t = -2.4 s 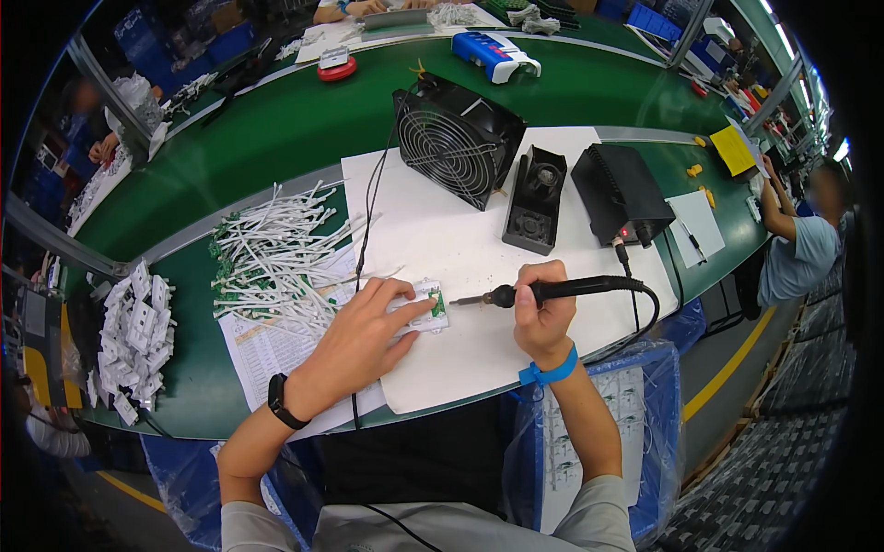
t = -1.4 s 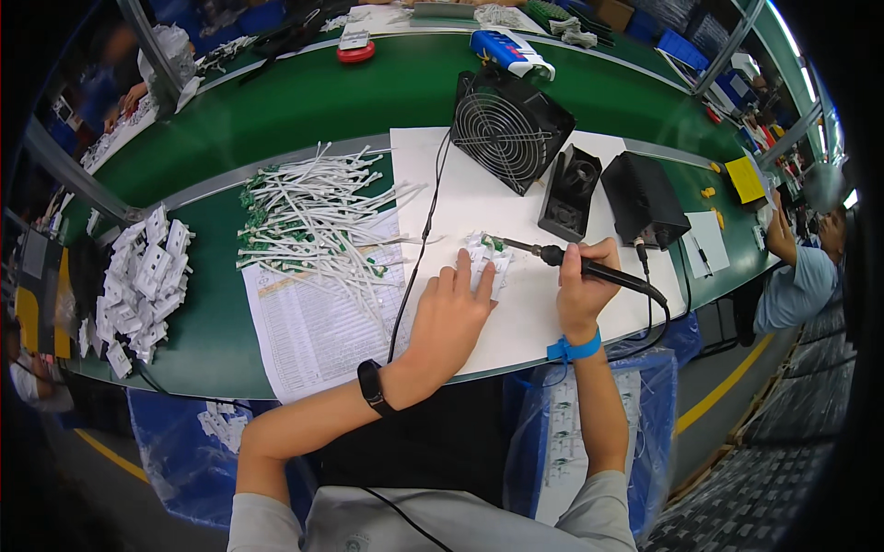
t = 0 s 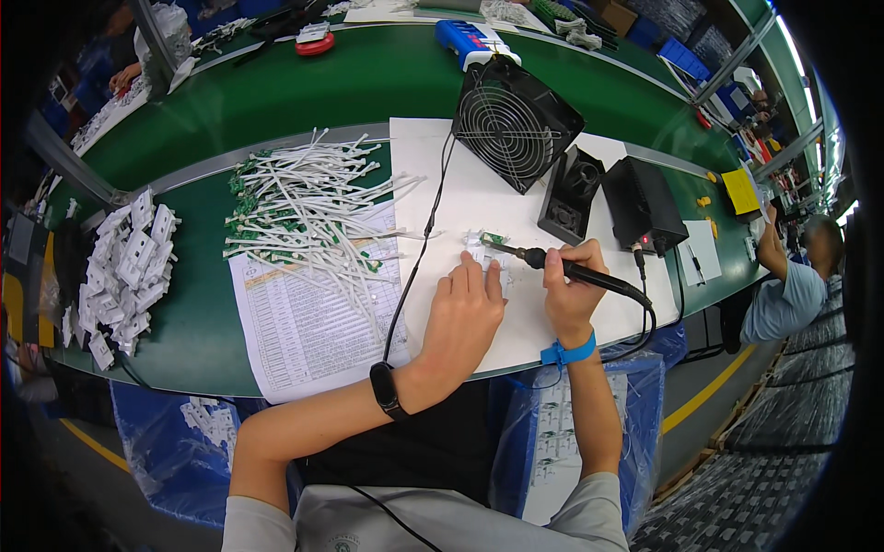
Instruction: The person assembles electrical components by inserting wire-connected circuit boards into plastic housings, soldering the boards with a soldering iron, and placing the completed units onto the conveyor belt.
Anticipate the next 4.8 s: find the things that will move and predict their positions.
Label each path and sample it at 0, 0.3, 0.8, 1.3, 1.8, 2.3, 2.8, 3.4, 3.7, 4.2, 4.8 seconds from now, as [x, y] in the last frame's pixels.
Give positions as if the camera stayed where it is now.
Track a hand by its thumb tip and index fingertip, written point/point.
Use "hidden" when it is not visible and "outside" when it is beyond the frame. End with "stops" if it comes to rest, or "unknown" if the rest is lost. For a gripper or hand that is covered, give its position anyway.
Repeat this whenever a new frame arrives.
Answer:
black soldering iron: [559, 265] [558, 265] [577, 266] [575, 266] [577, 265] [575, 267] [594, 277] [604, 176] stops
white plastic housing with wired green board: [486, 262] [484, 262] [487, 260] [486, 261] [486, 259] [488, 260] [490, 260] [473, 260] [460, 277] [164, 163] [30, 227]
right hand: [546, 250]/[559, 261] [547, 250]/[560, 260] [574, 248]/[581, 258] [574, 247]/[580, 257] [576, 245]/[582, 256] [572, 248]/[577, 258] [592, 262]/[599, 268] [583, 168]/[595, 170] [586, 195]/[606, 195] [561, 252]/[567, 270] [458, 287]/[471, 301]

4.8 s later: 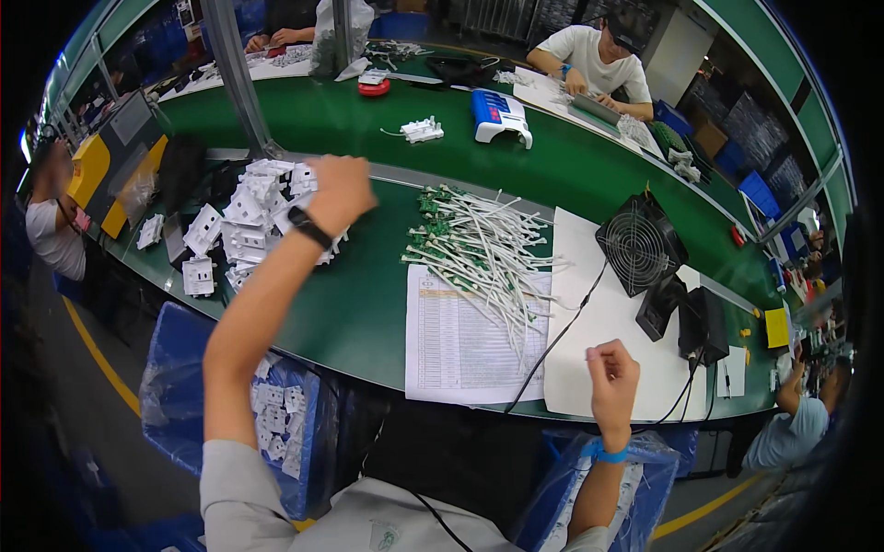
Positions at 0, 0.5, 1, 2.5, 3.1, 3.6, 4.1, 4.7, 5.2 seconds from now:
white plastic housing: hidden [307, 205] [374, 210] [419, 241] [425, 275] [413, 280] [437, 261] [538, 332] [573, 360]
green circuit board with white wire: hidden hidden [411, 237] [456, 222] [450, 242] [432, 270] [455, 275] [556, 317] [591, 354]
left hand: [371, 204]/[350, 180] [320, 223]/[302, 200] [379, 217]/[375, 179] [403, 215]/[436, 218] [427, 243]/[454, 259] [433, 264]/[430, 267] [456, 245]/[451, 254] [560, 326]/[554, 301] [595, 363]/[596, 338]
right hand: [587, 348]/[592, 361] [419, 261]/[420, 246] [414, 258]/[410, 245] [467, 236]/[472, 223] [454, 255]/[467, 227] [490, 243]/[492, 231] [467, 280]/[468, 283] [635, 318]/[636, 331] [696, 297]/[695, 303]

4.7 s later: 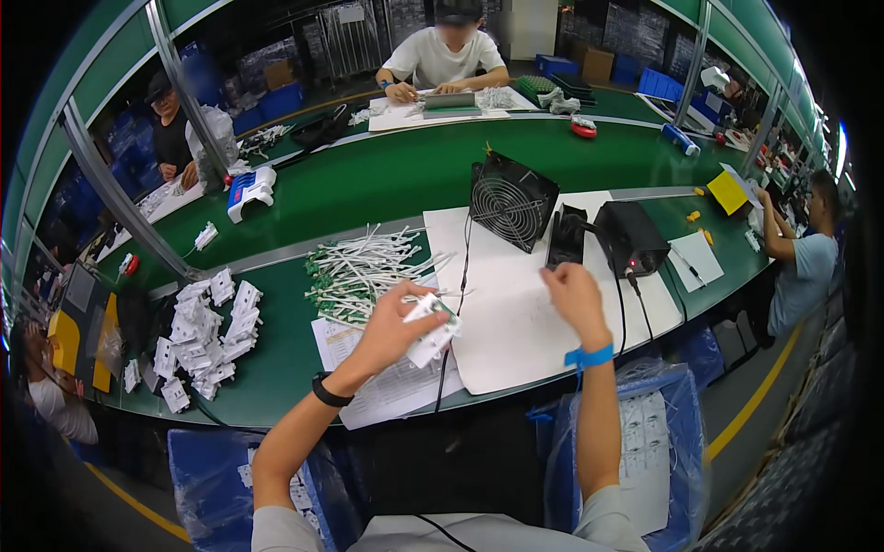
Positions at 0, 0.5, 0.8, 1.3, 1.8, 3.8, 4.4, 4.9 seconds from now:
black soldering iron: [586, 226] [604, 220] [619, 253] [595, 291] [582, 306] [579, 304] [585, 305] [578, 312]
white plastic housing: [431, 330] [492, 338] [509, 327] [505, 329] [505, 327] hidden [504, 327] [503, 324]
green circuit board with white wire: [441, 309] [507, 324] [518, 322] [517, 324] [519, 326] hidden [518, 325] [516, 320]
left hand: [444, 316]/[436, 296] [513, 331]/[506, 307] [518, 323]/[519, 302] [498, 357]/[512, 333] [494, 353]/[512, 332] unknown
right hand: [542, 269]/[553, 280] [598, 216]/[603, 222] [613, 242]/[612, 246] [594, 278]/[593, 283] [575, 298]/[578, 302] [573, 295]/[576, 300] [580, 296]/[581, 302] [565, 307]/[571, 310]

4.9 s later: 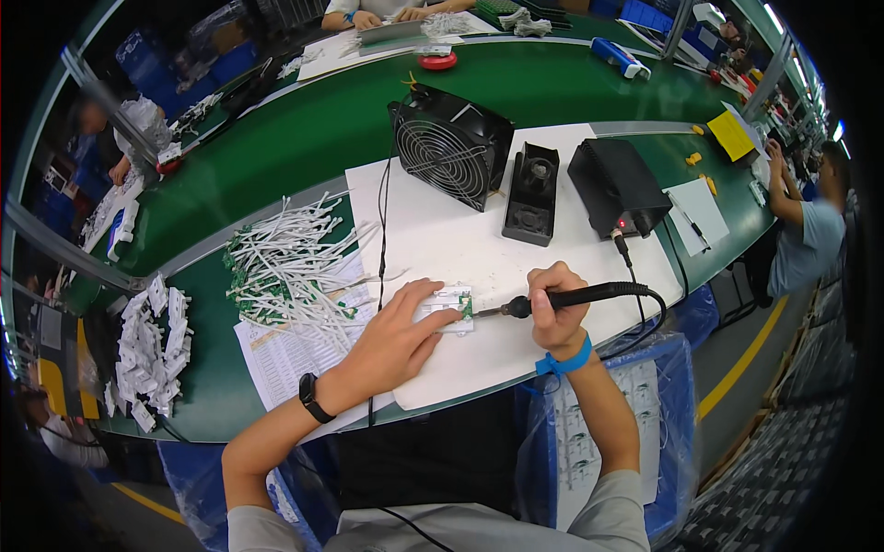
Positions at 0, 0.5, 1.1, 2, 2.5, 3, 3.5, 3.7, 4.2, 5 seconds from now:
black soldering iron: [544, 301] [544, 302] [559, 291] [544, 269] [536, 266] [533, 268] [558, 268] [555, 266] [554, 267] [585, 256]
white plastic housing: [449, 309] [449, 309] [451, 306] [477, 277] [476, 272] stops
green circuit board with white wire: [466, 304] [465, 305] [468, 300] [480, 257] stops
left hand: [436, 337]/[454, 316] [437, 338]/[454, 317] [443, 336]/[457, 311] [481, 314]/[473, 281] stops
right hand: [527, 291]/[536, 294] [526, 290]/[537, 294] [548, 276]/[554, 278] [532, 253]/[548, 257] [523, 252]/[538, 258] [523, 251]/[537, 257] [559, 247]/[567, 256] [557, 244]/[565, 255] [553, 243]/[562, 254] [594, 229]/[597, 238]

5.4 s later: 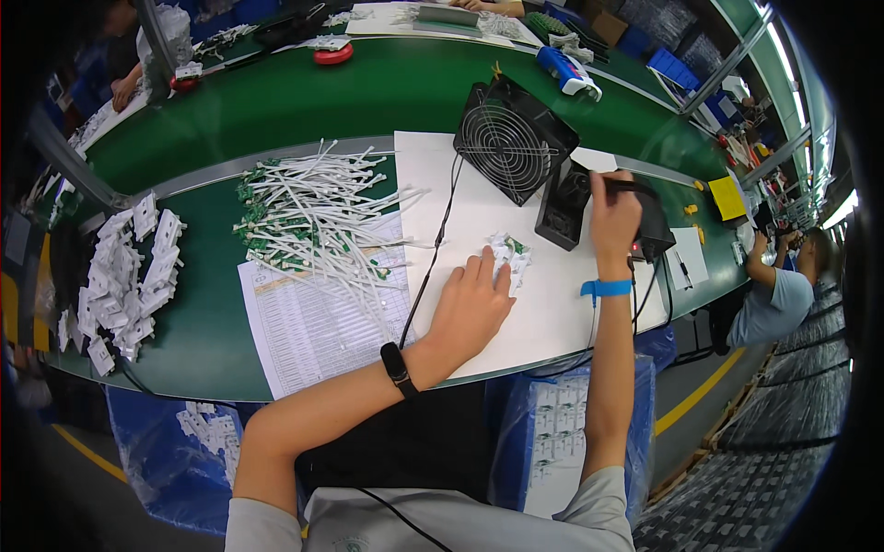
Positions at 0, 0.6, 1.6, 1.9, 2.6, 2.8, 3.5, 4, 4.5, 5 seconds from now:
white plastic housing: [507, 261] [503, 267] [148, 159] stops
white plastic housing: hidden hidden hidden hidden [175, 182] [171, 175] [232, 235] [236, 282] [255, 290] [299, 262]
green circuit board with white wire: hidden hidden hidden hidden [250, 228] [249, 229] [238, 203] [253, 259] [273, 275] [316, 238]
left hand: [506, 301]/[503, 267] [512, 300]/[508, 266] [258, 124]/[241, 82] [215, 165]/[198, 151] [193, 192]/[166, 193] [175, 160]/[181, 181] [212, 187]/[260, 212] [247, 280]/[270, 286] [270, 305]/[299, 288] [316, 238]/[319, 245]
right hand: [596, 174]/[603, 180] [576, 219]/[596, 200] [579, 236]/[575, 230] [583, 237]/[576, 236] [264, 258]/[265, 250] [264, 255]/[262, 248] [248, 209]/[250, 195] [258, 259]/[271, 249] [273, 273]/[287, 267] [320, 234]/[333, 223]

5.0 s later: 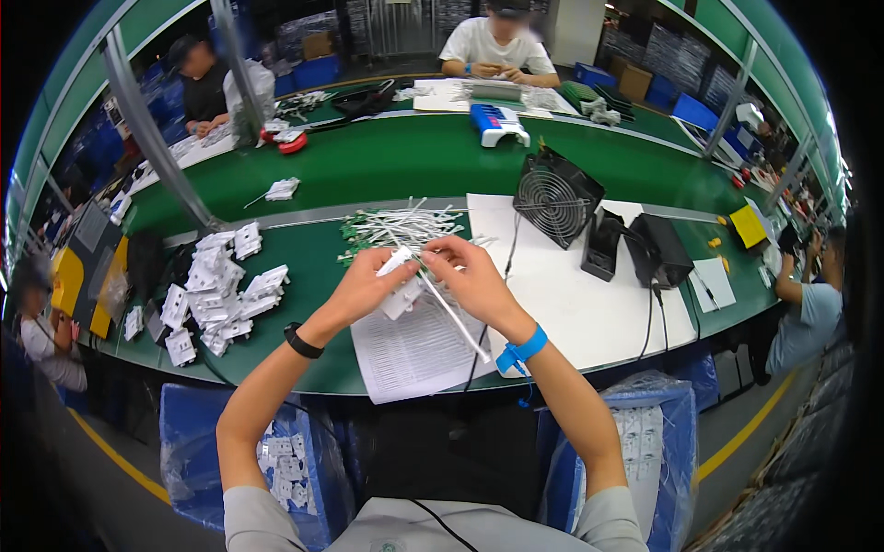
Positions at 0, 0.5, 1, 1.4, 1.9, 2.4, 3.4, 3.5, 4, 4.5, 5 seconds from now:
black soldering iron: [624, 230] [624, 230] [628, 235] [645, 227] [651, 265] [629, 299] [608, 302] stops
white plastic housing: [401, 283] [503, 252] [530, 316] [547, 306] [540, 307] [534, 305] stops
green circuit board with white wire: [418, 264] [519, 245] [548, 305] [556, 296] [551, 299] stops
left hand: [417, 265]/[416, 273] [512, 241]/[507, 249] [545, 312]/[536, 289] [554, 308]/[551, 285] [531, 335]/[550, 310] [520, 334]/[545, 310] [518, 332]/[543, 312] [518, 331]/[543, 312] [518, 331]/[543, 311] [518, 330]/[541, 306] [517, 329]/[543, 302]
right hand: [423, 259]/[430, 256] [494, 285]/[494, 274] [619, 236]/[618, 242] [642, 222]/[643, 226] [662, 266]/[662, 264] [630, 289]/[633, 293] [606, 291]/[610, 295] [606, 290]/[610, 295] [609, 291]/[613, 298] [605, 288]/[609, 295] [610, 292]/[615, 299]

